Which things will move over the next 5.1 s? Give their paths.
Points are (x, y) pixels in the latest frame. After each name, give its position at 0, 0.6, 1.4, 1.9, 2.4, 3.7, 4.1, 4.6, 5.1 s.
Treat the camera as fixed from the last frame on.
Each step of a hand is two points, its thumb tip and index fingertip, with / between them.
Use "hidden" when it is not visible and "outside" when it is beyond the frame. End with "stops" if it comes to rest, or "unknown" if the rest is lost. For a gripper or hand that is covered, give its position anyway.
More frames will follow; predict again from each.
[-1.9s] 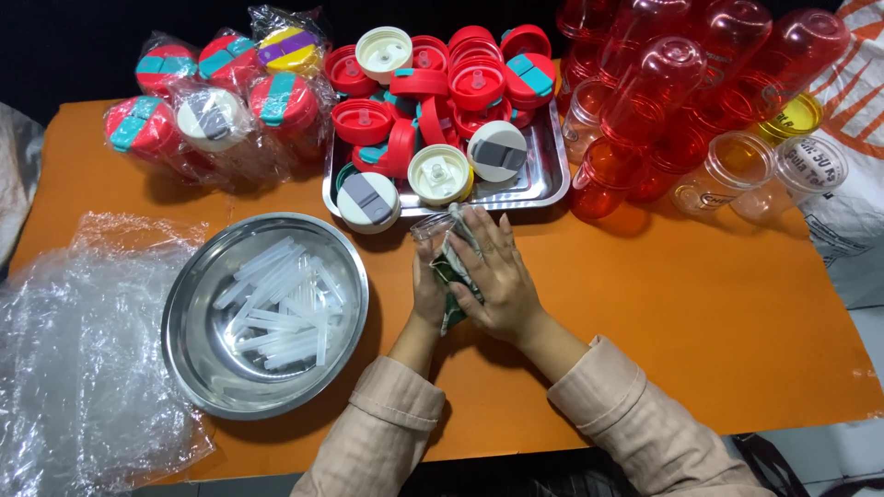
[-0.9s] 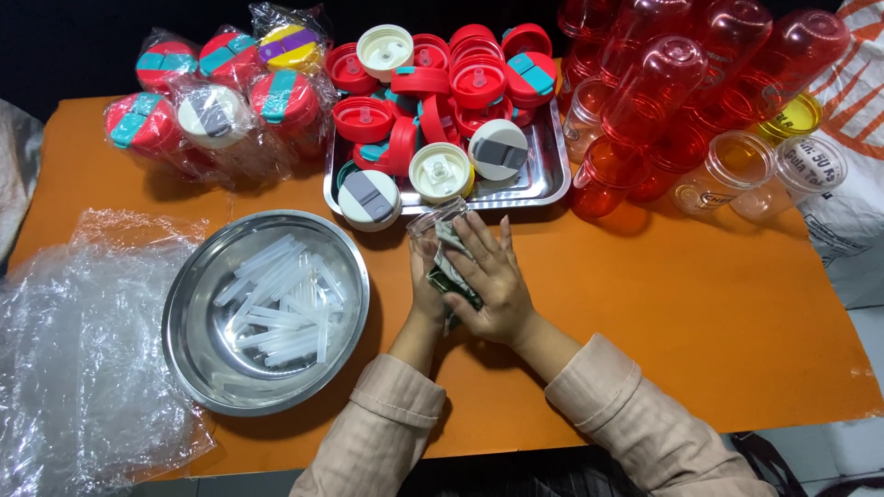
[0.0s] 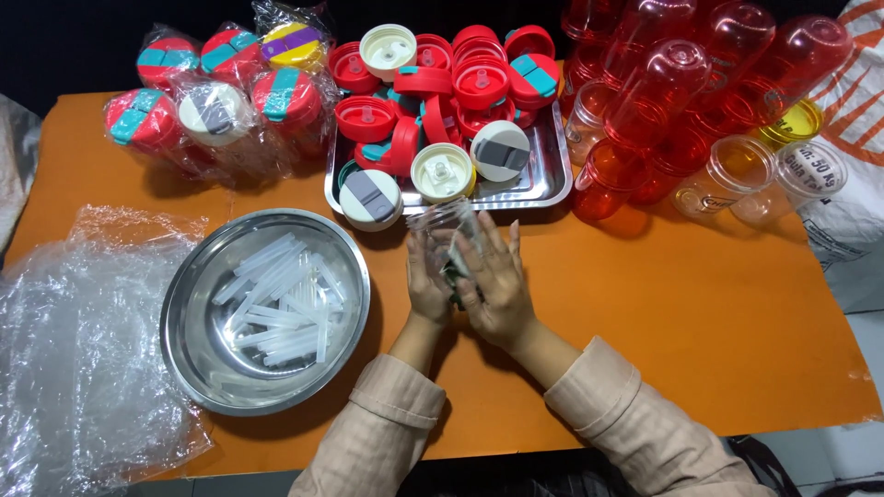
clear plastic cup: (447, 248) (447, 246) (445, 251) (439, 255) (444, 252) (470, 267) (466, 262) (474, 258) (477, 267)
green and white cloth: (459, 265) (449, 265) (465, 255) (468, 253) (472, 250) (498, 238) (494, 241) (482, 238) (503, 230)
left hand: (415, 246)/(433, 211) (434, 234)/(443, 209) (430, 234)/(436, 204) (394, 231)/(450, 216) (396, 246)/(442, 220) (435, 243)/(463, 222) (444, 249)/(453, 233) (467, 249)/(458, 242) (435, 239)/(468, 224)
right hand: (459, 281)/(454, 236) (448, 290)/(440, 252) (464, 276)/(461, 232) (470, 276)/(465, 227) (476, 267)/(465, 228) (502, 244)/(497, 237) (498, 248)/(493, 240) (477, 256)/(477, 248) (518, 225)/(507, 225)

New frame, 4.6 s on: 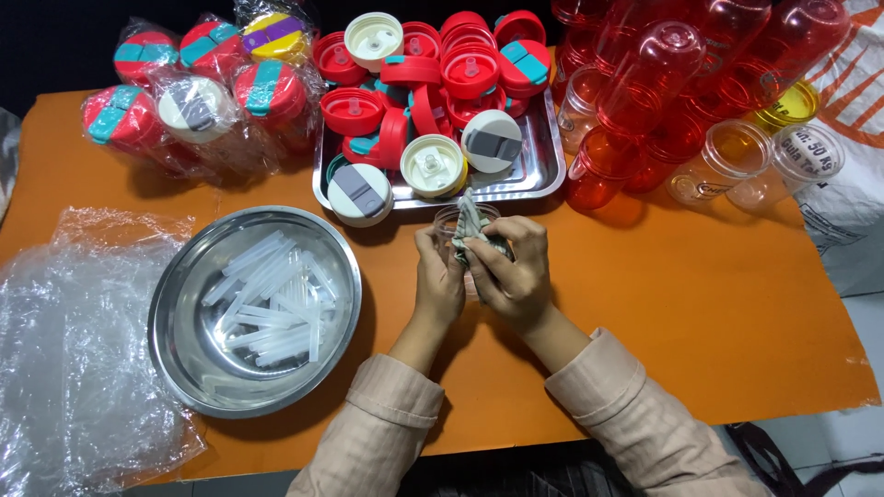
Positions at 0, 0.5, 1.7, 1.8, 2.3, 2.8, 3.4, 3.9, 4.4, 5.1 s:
green and white cloth: (472, 231) (495, 222) (490, 222) (482, 229) (480, 233) (482, 233) (480, 227) (475, 235) (509, 228) (488, 223)
left hand: (459, 242)/(450, 235) (426, 233)/(459, 216) (450, 248)/(442, 209) (449, 249)/(445, 211) (445, 245)/(452, 210) (439, 248)/(453, 208) (446, 247)/(460, 212) (442, 246)/(457, 213) (421, 235)/(459, 212) (451, 248)/(444, 215)
right hand: (469, 250)/(468, 241) (510, 217)/(499, 217) (492, 234)/(488, 228) (485, 243)/(481, 237) (483, 250)/(479, 246) (487, 244)/(480, 236) (483, 243)/(478, 236) (478, 248)/(473, 243) (520, 225)/(524, 215) (487, 234)/(485, 236)

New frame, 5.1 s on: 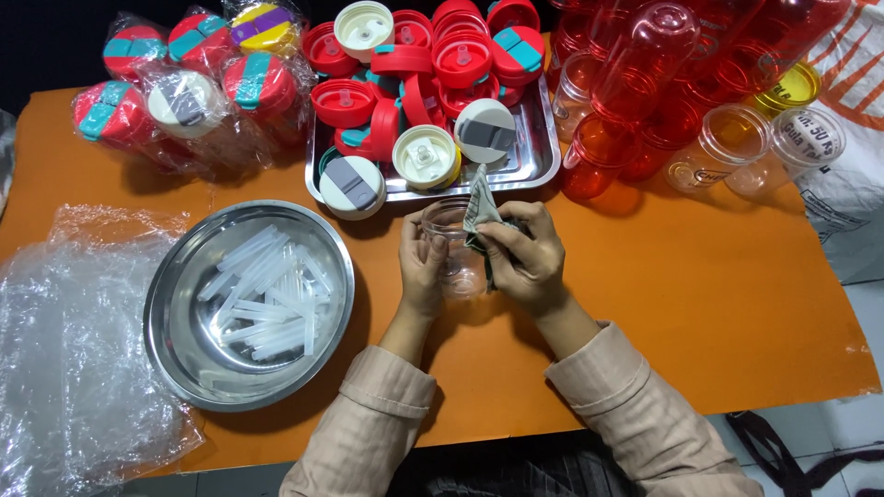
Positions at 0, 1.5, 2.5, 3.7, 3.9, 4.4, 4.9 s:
green and white cloth: (482, 214) (490, 212) (485, 212) (494, 212) (469, 227) (473, 228) (487, 223)
right hand: (481, 226)/(478, 227) (490, 216)/(485, 213) (486, 223)/(482, 219) (495, 216)/(492, 213) (468, 243)/(465, 242) (474, 243)/(471, 243) (486, 237)/(483, 237)

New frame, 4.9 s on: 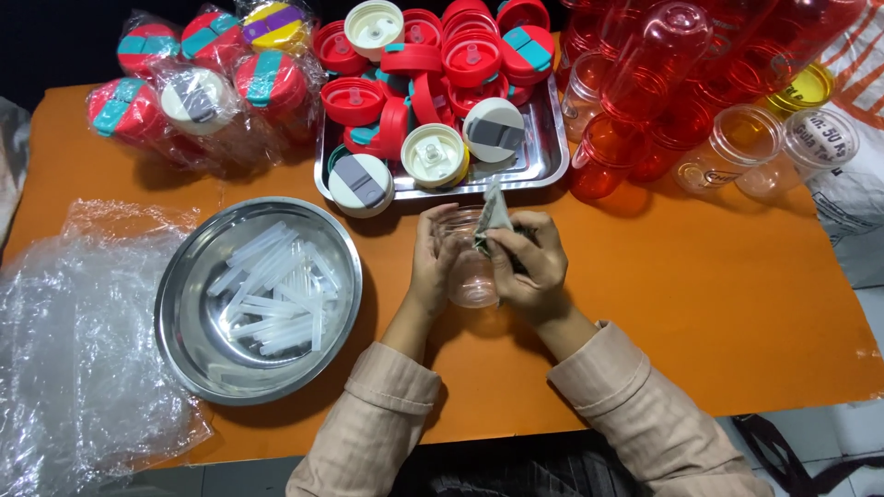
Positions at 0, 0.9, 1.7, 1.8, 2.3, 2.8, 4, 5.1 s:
clear plastic cup: (467, 257) (462, 264) (458, 252) (459, 252) (477, 254) (465, 222) (441, 219) (457, 238)
green and white cloth: (493, 221) (497, 215) (500, 233) (503, 233) (515, 234) (538, 218) (479, 258) (497, 226)
left hand: (454, 240)/(451, 204) (414, 236)/(462, 203) (420, 234)/(453, 206) (422, 234)/(456, 203) (463, 271)/(483, 207) (441, 253)/(445, 197) (397, 219)/(427, 203) (411, 221)/(453, 214)
right hand: (492, 234)/(489, 234) (506, 220)/(497, 219) (481, 253)/(491, 212) (478, 253)/(491, 218) (486, 246)/(508, 208) (569, 201)/(554, 189) (487, 240)/(473, 238) (512, 221)/(496, 222)

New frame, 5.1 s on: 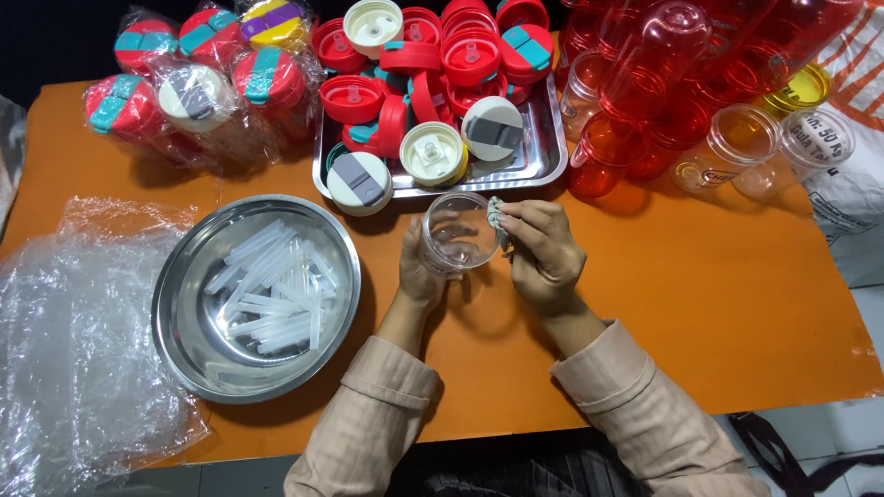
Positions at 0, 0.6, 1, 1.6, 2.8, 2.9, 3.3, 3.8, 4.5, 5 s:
clear plastic cup: (457, 236) (470, 262) (473, 272) (474, 224) (471, 225) (466, 223) (460, 219) (437, 213) (436, 204) (428, 219)
green and white cloth: (497, 224) (489, 225) (480, 232) (512, 207) (510, 206) (502, 207) (486, 218) (438, 227) (432, 239) (444, 230)
left hand: (411, 218)/(453, 212) (448, 227)/(492, 259) (436, 225)/(486, 250) (435, 236)/(468, 192) (508, 263)/(457, 203) (499, 256)/(440, 208) (488, 247)/(438, 214) (411, 223)/(433, 198) (394, 230)/(424, 186) (394, 232)/(431, 197)
right hand: (512, 219)/(496, 220) (509, 226)/(490, 233) (489, 231)/(481, 239) (524, 208)/(510, 209) (518, 211)/(509, 206) (509, 219)/(499, 214) (486, 240)/(474, 222) (455, 254)/(431, 236) (422, 308)/(414, 254) (448, 287)/(436, 232)

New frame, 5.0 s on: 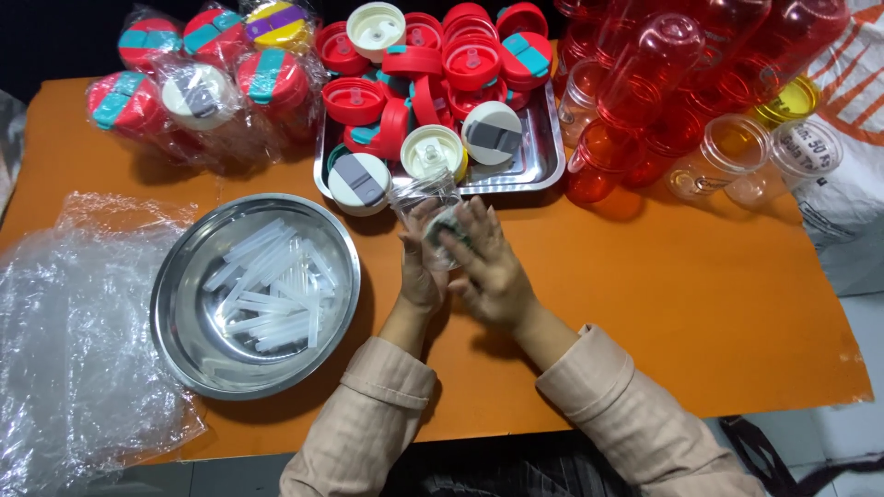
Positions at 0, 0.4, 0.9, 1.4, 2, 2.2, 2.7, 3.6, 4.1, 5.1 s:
clear plastic cup: (430, 221) (444, 228) (446, 232) (449, 226) (425, 240) (433, 231) (432, 230) (425, 226) (437, 239) (450, 220)
green and white cloth: (446, 232) (470, 223) (458, 234) (466, 227) (455, 238) (436, 251) (437, 256) (437, 253) (469, 236) (483, 257)
left hand: (396, 234)/(433, 200) (415, 222)/(440, 191) (412, 220)/(430, 181) (408, 225)/(449, 197) (368, 227)/(414, 193) (392, 223)/(449, 203) (383, 225)/(451, 201) (395, 230)/(405, 188) (405, 227)/(419, 183) (435, 242)/(407, 192)
right hand: (449, 289)/(437, 234) (465, 273)/(463, 214) (454, 285)/(448, 227) (464, 281)/(455, 222) (448, 289)/(448, 225) (431, 304)/(431, 252) (438, 300)/(430, 253) (436, 304)/(428, 251) (481, 288)/(468, 224) (506, 212)/(475, 256)

